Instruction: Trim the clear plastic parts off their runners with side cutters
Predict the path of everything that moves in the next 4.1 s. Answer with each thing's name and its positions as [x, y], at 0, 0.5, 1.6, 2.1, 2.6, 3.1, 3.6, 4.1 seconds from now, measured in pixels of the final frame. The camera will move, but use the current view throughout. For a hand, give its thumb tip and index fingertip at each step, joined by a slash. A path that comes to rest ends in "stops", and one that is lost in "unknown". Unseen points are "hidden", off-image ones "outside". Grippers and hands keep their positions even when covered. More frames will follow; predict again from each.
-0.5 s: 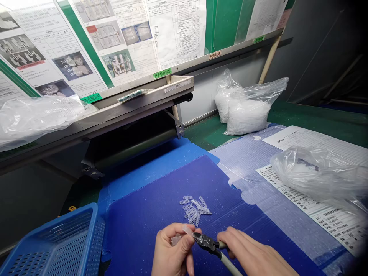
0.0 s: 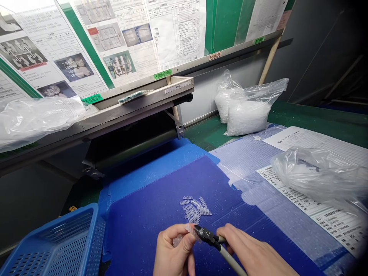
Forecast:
side cutters: hidden hidden [224, 230] [228, 249] [227, 247] [224, 246] [221, 243] [206, 192]
bunch of clear plastic parts: [183, 235] [184, 236] [187, 231] [186, 236] [186, 235] [187, 235] [187, 237] [187, 247]
left hand: [198, 230]/[200, 232] [197, 230]/[198, 234] [197, 225]/[197, 223] [201, 229]/[199, 228] [198, 228]/[198, 227] [203, 229]/[203, 231] [204, 231]/[204, 233] [189, 219]/[193, 236]

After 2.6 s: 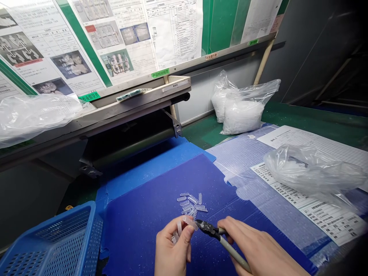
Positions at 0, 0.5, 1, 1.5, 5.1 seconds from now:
side cutters: [221, 238] [219, 238] [216, 235] [202, 188] hidden
bunch of clear plastic parts: [183, 228] [184, 228] [183, 229] [183, 239] [180, 237]
left hand: [194, 221]/[194, 220] [199, 221]/[199, 223] [199, 223]/[200, 226] [186, 213]/[189, 229] [198, 229]/[197, 228]
right hand: [245, 254]/[224, 238] [243, 255]/[223, 240] [242, 259]/[220, 242] [203, 196]/[205, 191] unknown

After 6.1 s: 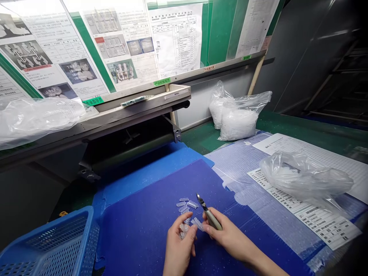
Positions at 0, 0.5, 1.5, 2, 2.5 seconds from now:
side cutters: [209, 214] [210, 220] [214, 236] [216, 244] hidden
left hand: [198, 222]/[194, 216] [197, 230]/[199, 231] [192, 228]/[192, 230] stops
right hand: [203, 223]/[204, 221] [201, 233]/[202, 232] unknown

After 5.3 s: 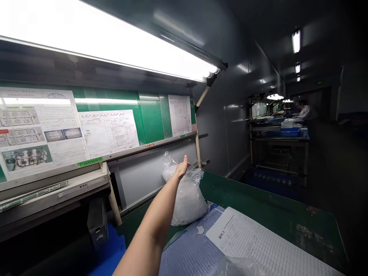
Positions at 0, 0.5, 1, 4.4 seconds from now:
left hand: [189, 156]/[191, 164] outside unknown

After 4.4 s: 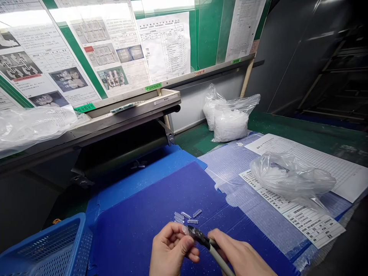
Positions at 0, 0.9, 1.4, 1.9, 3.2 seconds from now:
side cutters: [210, 246] [202, 219] [217, 242] [218, 240] [208, 238]
bunch of clear plastic parts: [185, 230] [186, 220] [185, 229] [184, 228] [183, 226]
left hand: [195, 230]/[187, 235] [194, 218]/[194, 218] [189, 226]/[186, 221] [188, 224]/[187, 220] [192, 226]/[192, 222]
right hand: [226, 263]/[211, 249] [199, 220]/[196, 215] [244, 261]/[220, 240] [240, 262]/[219, 245] [233, 263]/[212, 244]

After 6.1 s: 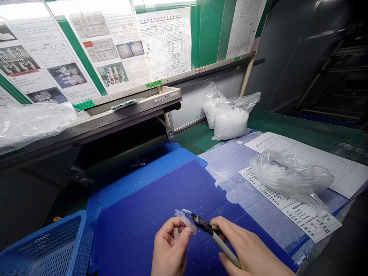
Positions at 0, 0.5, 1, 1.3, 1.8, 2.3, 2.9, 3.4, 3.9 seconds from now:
side cutters: [214, 235] [213, 239] [199, 224] [193, 218] [197, 216] [212, 245] [208, 242] [205, 239] hidden
bunch of clear plastic parts: [183, 228] [182, 229] [180, 233] [165, 235] [179, 232] [175, 234] [174, 233] [174, 232] hidden
left hand: [193, 225]/[190, 225] [194, 228]/[191, 226] [193, 227]/[190, 226] [170, 222]/[170, 224] [189, 228]/[187, 224] [185, 230]/[184, 231] [186, 228]/[187, 230] [188, 227]/[187, 228] unknown
right hand: [227, 248]/[219, 242] [234, 257]/[213, 232] unknown

